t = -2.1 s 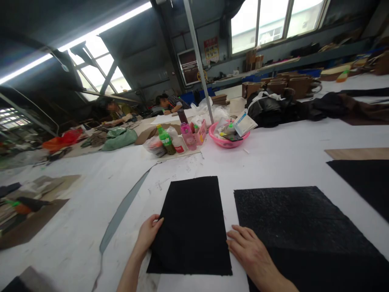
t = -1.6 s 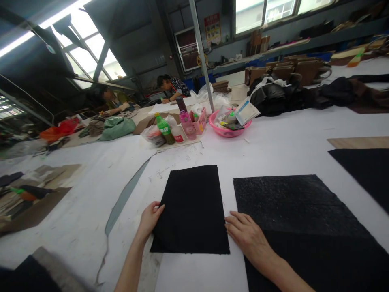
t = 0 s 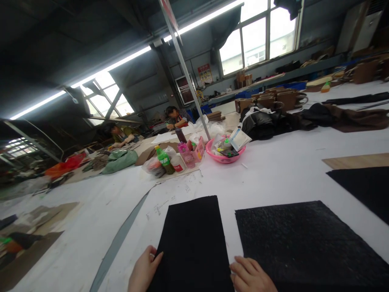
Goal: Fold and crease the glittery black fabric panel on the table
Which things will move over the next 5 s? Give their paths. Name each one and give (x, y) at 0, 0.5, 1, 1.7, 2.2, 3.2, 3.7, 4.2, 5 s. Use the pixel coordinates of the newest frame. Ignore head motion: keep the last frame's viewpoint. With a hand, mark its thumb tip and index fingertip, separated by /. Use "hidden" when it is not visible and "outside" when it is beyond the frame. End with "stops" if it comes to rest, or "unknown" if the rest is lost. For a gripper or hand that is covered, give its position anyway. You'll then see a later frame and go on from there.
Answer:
glittery black fabric panel: (307, 268) (307, 268) (307, 268) (307, 268) (307, 268) (307, 268) (307, 268) (307, 268) outside
left hand: (159, 252)/(156, 257) (158, 252)/(157, 258) (156, 253)/(154, 256) (221, 281)/(221, 255) (227, 291)/(222, 260) (148, 288)/(145, 280) outside/(162, 285) (168, 291)/(166, 274) outside/(244, 290)

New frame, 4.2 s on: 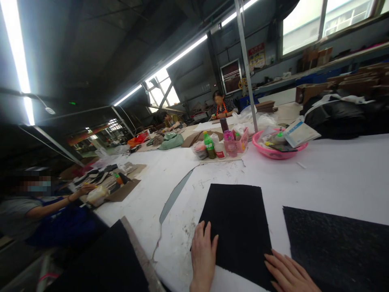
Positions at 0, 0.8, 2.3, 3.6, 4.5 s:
glittery black fabric panel: (346, 268) outside outside outside (379, 244)
left hand: (212, 237)/(211, 227) (285, 267)/(289, 265) (308, 274)/(314, 276) (307, 275)/(303, 265) (305, 265)/(311, 268)

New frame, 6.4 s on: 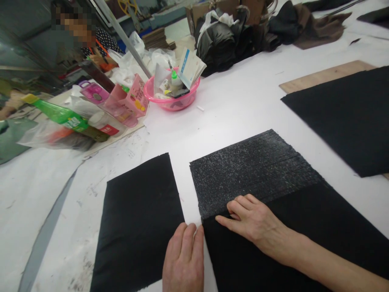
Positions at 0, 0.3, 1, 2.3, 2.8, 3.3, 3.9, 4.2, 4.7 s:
glittery black fabric panel: (270, 231) (270, 232) (269, 232) (273, 232) (272, 229) (274, 228) (276, 225) (277, 227) (281, 227)
left hand: (197, 243)/(202, 228) (207, 245)/(214, 224) (214, 239)/(217, 221) (223, 238)/(229, 215) (226, 235)/(233, 214) (233, 230)/(242, 209) (240, 227)/(249, 206) (244, 226)/(253, 204) (252, 223)/(262, 202)
right hand: (230, 218)/(217, 218) (229, 219)/(218, 218) (233, 216)/(225, 217) (254, 208)/(246, 211) (255, 209)/(246, 210) (268, 201)/(258, 206) (272, 203)/(264, 205) (276, 200)/(266, 203) (287, 198)/(275, 198)

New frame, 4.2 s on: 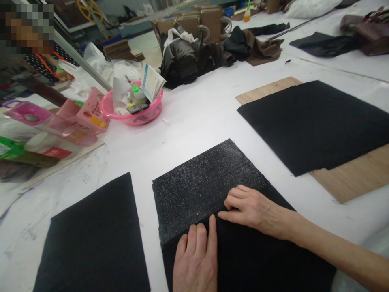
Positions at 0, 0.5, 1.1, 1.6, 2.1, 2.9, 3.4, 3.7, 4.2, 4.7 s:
glittery black fabric panel: (231, 242) (235, 240) (238, 238) (238, 237) (240, 237) (246, 229) (249, 225) (252, 224) (257, 221) (258, 219)
left hand: (205, 245)/(213, 220) (212, 241)/(220, 215) (220, 238)/(224, 216) (223, 239)/(225, 217) (224, 234)/(230, 214) (226, 222)/(236, 205) (229, 217)/(240, 200) (234, 213)/(246, 196) (241, 207)/(253, 191) (243, 205)/(256, 188)
right hand: (228, 214)/(222, 217) (238, 209)/(230, 211) (241, 204)/(231, 210) (241, 204)/(231, 210) (245, 202)/(237, 208) (258, 192)/(252, 197) (264, 189)/(258, 193) (269, 186)/(261, 190) (273, 183)/(267, 187) (276, 182)/(268, 187)

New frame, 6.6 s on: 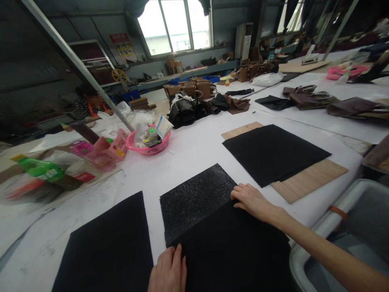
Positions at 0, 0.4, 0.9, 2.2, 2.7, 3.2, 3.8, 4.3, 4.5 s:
right hand: (236, 205)/(234, 202) (240, 207)/(239, 204) (238, 200)/(242, 205) (237, 196)/(240, 201) (237, 196)/(240, 201) (238, 195)/(242, 200) (227, 209)/(228, 213) (223, 214)/(224, 216) (218, 219)/(223, 222)

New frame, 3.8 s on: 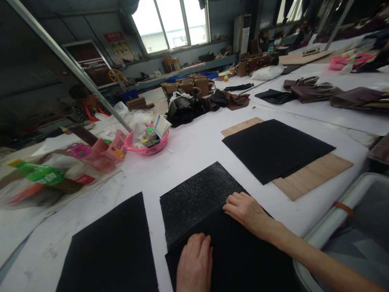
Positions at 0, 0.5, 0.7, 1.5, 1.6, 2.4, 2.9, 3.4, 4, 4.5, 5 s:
left hand: (204, 247)/(208, 237) (217, 242)/(218, 228) (216, 243)/(218, 229) (213, 241)/(217, 228) (213, 242)/(217, 228) (213, 246)/(218, 229) (214, 246)/(218, 228) (214, 248)/(219, 228) (204, 246)/(209, 231) (196, 236)/(196, 234) (194, 236)/(197, 235)
right hand: (228, 208)/(228, 212) (223, 213)/(224, 215) (219, 218)/(224, 222) (232, 201)/(235, 205) (230, 203)/(234, 206) (217, 214)/(221, 219) (217, 212)/(220, 217) (216, 209)/(218, 210) (224, 215)/(222, 212) (227, 216)/(226, 213) (229, 216)/(228, 215)

